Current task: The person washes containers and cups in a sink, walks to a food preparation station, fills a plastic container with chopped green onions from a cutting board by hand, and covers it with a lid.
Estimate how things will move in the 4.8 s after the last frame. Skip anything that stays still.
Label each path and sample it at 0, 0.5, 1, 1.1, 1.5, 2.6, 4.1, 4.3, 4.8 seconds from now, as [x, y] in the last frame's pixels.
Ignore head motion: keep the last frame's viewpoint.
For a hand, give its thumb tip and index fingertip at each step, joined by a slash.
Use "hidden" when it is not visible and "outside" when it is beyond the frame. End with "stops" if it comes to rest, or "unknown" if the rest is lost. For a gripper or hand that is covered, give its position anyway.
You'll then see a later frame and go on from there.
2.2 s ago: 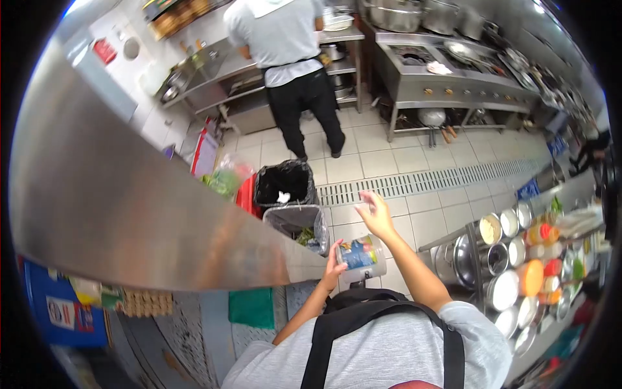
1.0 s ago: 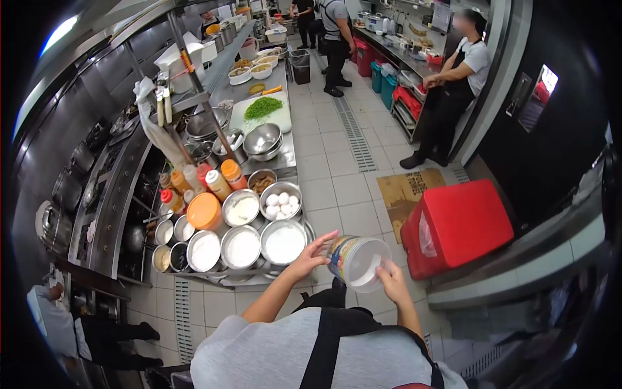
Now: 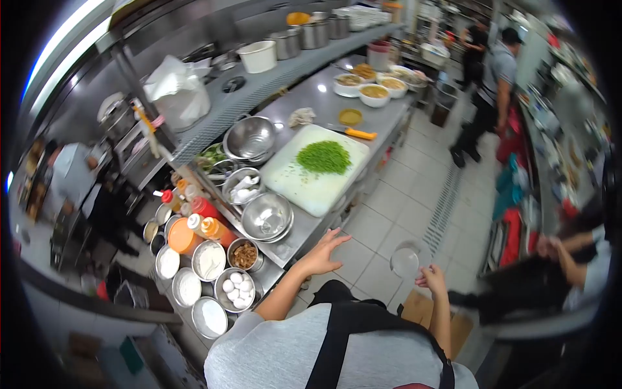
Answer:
clear plastic container with blue label: [410, 260] [391, 115] [376, 112] [375, 114] stops
white paper towel: hidden [189, 56] [212, 49] [211, 41] [296, 19] [375, 80] [371, 91] [379, 92] [376, 100]
left hand: [339, 264]/[350, 237] [251, 106]/[250, 95] [220, 36]/[216, 32] [220, 28]/[214, 26] [317, 14]/[314, 13] [381, 90]/[382, 88] [373, 102]/[370, 97] stops
right hand: [421, 267]/[425, 266] [400, 116]/[400, 121] [387, 103]/[389, 108] [387, 104]/[389, 109] [401, 95]/[401, 104] [407, 139]/[409, 144] [379, 99]/[376, 99] [385, 88]/[382, 87] [411, 103]/[409, 103]

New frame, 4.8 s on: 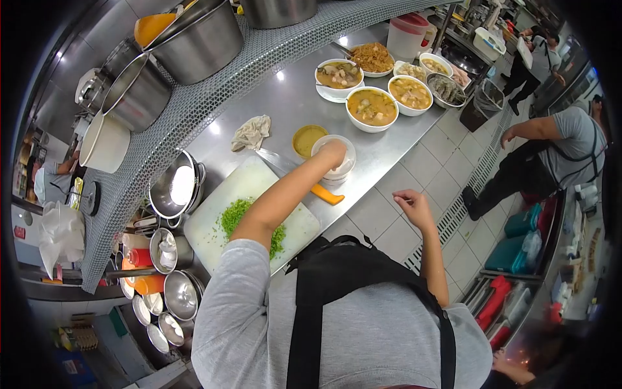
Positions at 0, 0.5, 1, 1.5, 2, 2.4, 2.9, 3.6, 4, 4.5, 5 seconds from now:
clear plastic container with blue label: [335, 160] [335, 160] [335, 160] [341, 175] [280, 212] [235, 288] [220, 309] [211, 303] [217, 301] [223, 287] [228, 271]
white paper towel: [342, 160] [338, 173] [326, 184] [336, 179] [275, 227] [231, 301] [213, 316] [209, 309] [215, 307] [218, 289] [226, 275]
chopped green onions: [245, 222] [245, 222] [245, 222] [245, 222] [245, 222] [245, 222] [245, 222] [245, 222] [249, 247] [250, 248] [239, 256]
left hand: [334, 164]/[337, 158] [331, 175]/[334, 170] [222, 254]/[222, 248] [183, 354]/[178, 349] unknown
right hand: [395, 199]/[394, 195] [333, 221]/[333, 212] [314, 221]/[312, 206] [354, 177]/[357, 185] [294, 219]/[293, 219] [237, 290]/[239, 290] [214, 311]/[217, 308] [252, 231]/[255, 227] [241, 261]/[235, 228] [249, 252]/[236, 239] [223, 258]/[215, 250]

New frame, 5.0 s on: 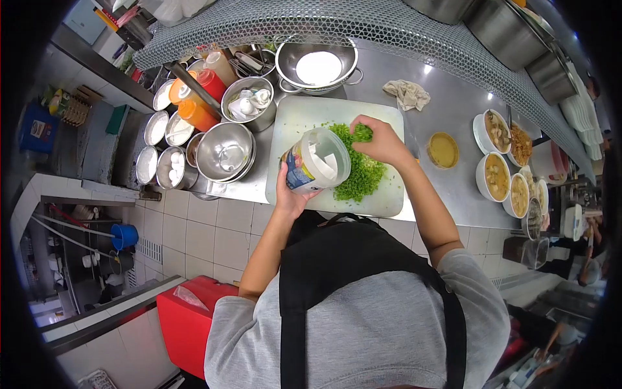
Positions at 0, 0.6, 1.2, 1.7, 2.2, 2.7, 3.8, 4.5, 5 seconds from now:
clear plastic container with blue label: [316, 160] [310, 164] [297, 168] [311, 162] [321, 162] [296, 168] [325, 163] [284, 171] [277, 173]
white paper towel: [322, 162] [307, 157] [295, 161] [316, 158] [302, 157] [289, 157] hidden [280, 159] [272, 160]
chopped green onions: [360, 160] [357, 166] [352, 166] [354, 165] [356, 176] [349, 160] [352, 169] [346, 165] [339, 167]
left hand: [280, 162]/[304, 154] [274, 170]/[302, 161] [262, 177]/[286, 164] [276, 169]/[301, 158] [288, 164]/[314, 155] [262, 177]/[286, 165] [293, 164]/[320, 155] [258, 183]/[294, 167] [251, 188]/[283, 168]
right hand: [357, 149]/[355, 135] [341, 126]/[342, 120] [338, 167]/[332, 145] [353, 146]/[350, 137] [320, 158]/[313, 149] [356, 191]/[353, 152] [325, 166]/[317, 152] [363, 171]/[370, 139] [327, 189]/[320, 159]

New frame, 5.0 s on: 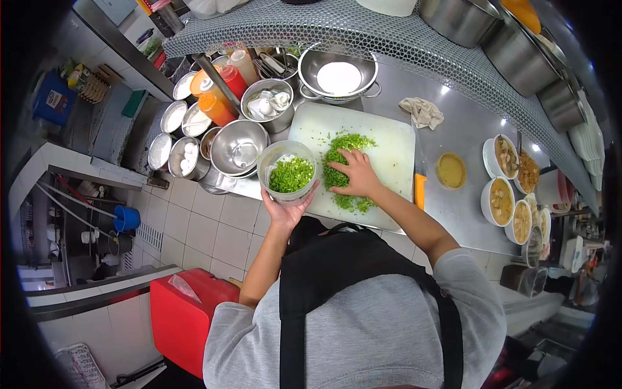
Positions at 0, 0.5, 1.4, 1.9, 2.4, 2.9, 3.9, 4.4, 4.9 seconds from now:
clear plastic container with blue label: [288, 172] [294, 168] [329, 166] [316, 169] [298, 170] [294, 168] [321, 163] [297, 177] [292, 180]
chopped green onions: [348, 173] [349, 172] [332, 165] [316, 168] [298, 169] [294, 166] [316, 159] [290, 184] [293, 181]
left hand: [262, 182]/[294, 168] [264, 177]/[296, 167] [296, 167]/[328, 162] [283, 175]/[314, 167] [268, 180]/[298, 170] [264, 179]/[293, 167] [290, 167]/[306, 159] [267, 183]/[268, 175] [269, 183]/[266, 179]
right hand: [334, 193]/[331, 163] [345, 170]/[342, 156] [324, 164]/[322, 154] [349, 143]/[350, 138] [328, 164]/[332, 142] [332, 165]/[333, 155] [310, 168]/[307, 158] [283, 182]/[282, 176] [355, 171]/[358, 143]

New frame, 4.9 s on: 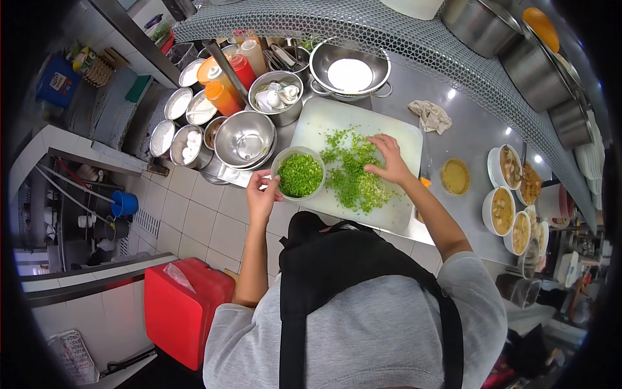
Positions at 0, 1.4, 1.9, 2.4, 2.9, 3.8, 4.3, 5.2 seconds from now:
clear plastic container with blue label: [298, 174] [336, 167] [321, 165] [295, 168] [296, 167] [326, 159] [311, 169] [294, 176]
chopped green onions: [299, 175] [334, 168] [320, 165] [295, 168] [296, 167] [320, 159] [310, 169] [294, 176]
left hand: [275, 175]/[272, 172] [320, 169]/[308, 160] [301, 172]/[289, 165] [276, 177]/[265, 173] [277, 176]/[266, 172] [309, 166]/[297, 160] [291, 177]/[281, 173] [277, 187]/[267, 185]
right hand: [363, 169]/[367, 141] [330, 157]/[331, 150] [361, 128]/[363, 125] [326, 171]/[323, 150] [354, 169]/[357, 162] [326, 159]/[324, 154] [357, 155]/[359, 150] [352, 138]/[355, 134]

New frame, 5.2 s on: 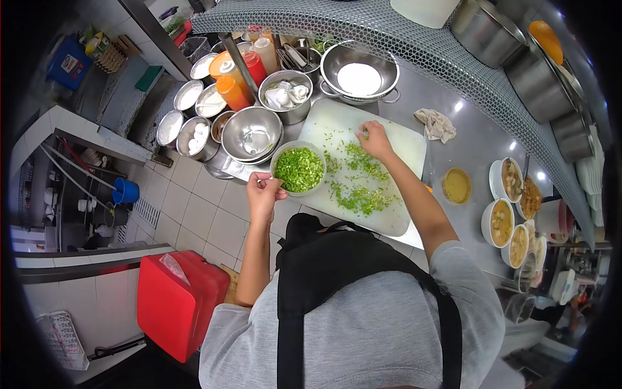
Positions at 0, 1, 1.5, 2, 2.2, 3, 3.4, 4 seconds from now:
clear plastic container with blue label: [297, 169] [287, 168] [307, 161] [307, 161] [307, 161] [308, 162] [323, 158] [334, 155]
chopped green onions: [297, 169] [287, 168] [308, 163] [308, 161] [308, 163] [309, 162] [323, 158] [330, 157]
left hand: [280, 179]/[270, 176] [268, 180]/[260, 177] [290, 172]/[281, 171] [290, 172]/[282, 170] [290, 173]/[282, 171] [290, 172]/[281, 169] [304, 167]/[294, 163] [317, 161]/[306, 157]
right hand: [356, 138]/[360, 134] [351, 178]/[351, 172] [366, 190]/[365, 161] [355, 195]/[362, 156] [348, 191]/[353, 155] [362, 175]/[366, 170] [367, 156]/[375, 157] [330, 146]/[336, 141]

